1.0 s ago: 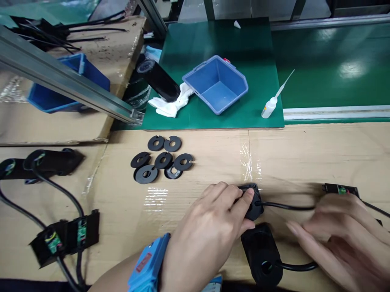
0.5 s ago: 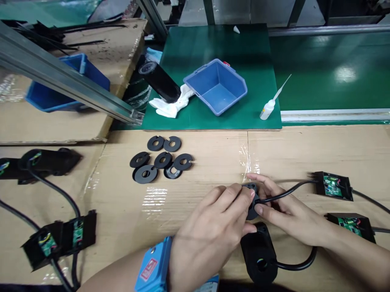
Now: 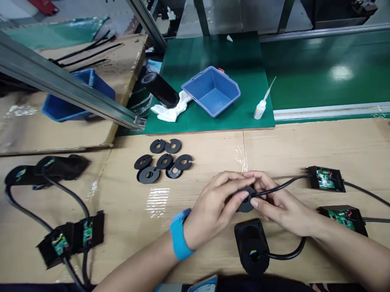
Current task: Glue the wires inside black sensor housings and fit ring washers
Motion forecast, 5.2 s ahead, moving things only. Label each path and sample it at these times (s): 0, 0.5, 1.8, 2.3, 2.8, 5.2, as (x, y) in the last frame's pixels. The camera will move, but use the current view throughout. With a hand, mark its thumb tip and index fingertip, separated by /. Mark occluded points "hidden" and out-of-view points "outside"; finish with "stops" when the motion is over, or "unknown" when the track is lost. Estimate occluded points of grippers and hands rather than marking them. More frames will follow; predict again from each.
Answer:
left hand: (247, 193)/(255, 182) (250, 189)/(250, 180) (249, 199)/(255, 190) (233, 168)/(242, 157) (233, 192)/(249, 184) unknown
right hand: (251, 200)/(244, 180) (249, 206)/(245, 185) (257, 195)/(253, 182) (248, 202)/(248, 183) (251, 196)/(250, 186) unknown

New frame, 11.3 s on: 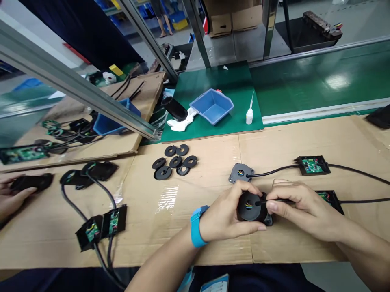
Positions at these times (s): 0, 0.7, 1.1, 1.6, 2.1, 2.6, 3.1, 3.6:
black sensor housing with cable and circuit box: (241, 175) (241, 175) (241, 175) (241, 175) (262, 170) outside hidden hidden
black sensor housing with cable and circuit box: (252, 208) (254, 230) (250, 236) (240, 205) (251, 192) (363, 130) (363, 130) hidden
left hand: (267, 239)/(256, 197) (243, 222)/(260, 209) (253, 270)/(269, 215) (244, 223)/(234, 177) (247, 200)/(248, 168) (335, 188)/(339, 148) (267, 255)/(270, 212) (227, 250)/(217, 211)
right hand: (267, 206)/(274, 221) (277, 208)/(276, 226) (273, 209)/(278, 226) (309, 210)/(312, 167) (327, 211)/(342, 195) outside (298, 207)/(296, 187) (246, 197)/(239, 185)

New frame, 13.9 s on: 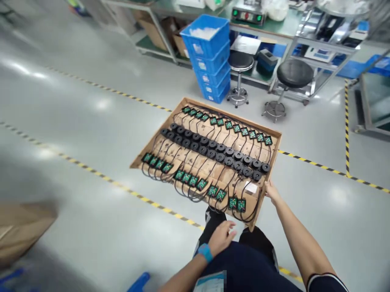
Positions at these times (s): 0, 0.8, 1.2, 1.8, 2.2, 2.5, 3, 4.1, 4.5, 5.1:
cart with cardboard tray of sensor assemblies: (198, 154) (191, 151) (183, 147) (169, 142) (168, 138) (166, 136) (165, 134) (114, 143) (80, 138) (38, 128)
left hand: (234, 232)/(232, 226) (225, 189)/(228, 189) (209, 162)/(214, 161) (187, 162)/(193, 160) (188, 147)/(194, 145) (189, 137)/(194, 138) (199, 131)/(199, 133) (129, 152)/(131, 154) (63, 151)/(69, 153) outside/(17, 137)

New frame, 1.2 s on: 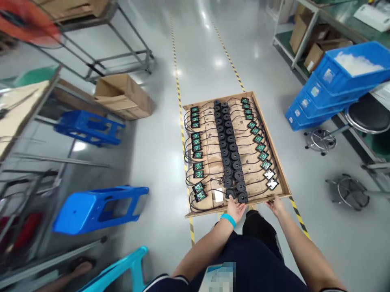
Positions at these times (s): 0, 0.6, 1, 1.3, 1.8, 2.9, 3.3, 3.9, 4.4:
cart with cardboard tray of sensor assemblies: (232, 152) (228, 138) (229, 134) (230, 131) (230, 129) (201, 108) (191, 90) (182, 69) (181, 51)
left hand: (236, 195)/(240, 197) (223, 174)/(227, 175) (234, 163)/(239, 165) (243, 157)/(245, 160) (254, 159)/(253, 160) (200, 128)/(200, 129) (177, 98)/(178, 100) (167, 65)/(172, 71) (165, 44)/(169, 48)
right hand: (271, 192)/(270, 193) (244, 173)/(246, 171) (250, 166)/(248, 162) (256, 161)/(253, 159) (257, 152)/(255, 150) (227, 110)/(230, 106) (208, 97)/(213, 90) (193, 74)/(197, 73) (189, 52)/(192, 51)

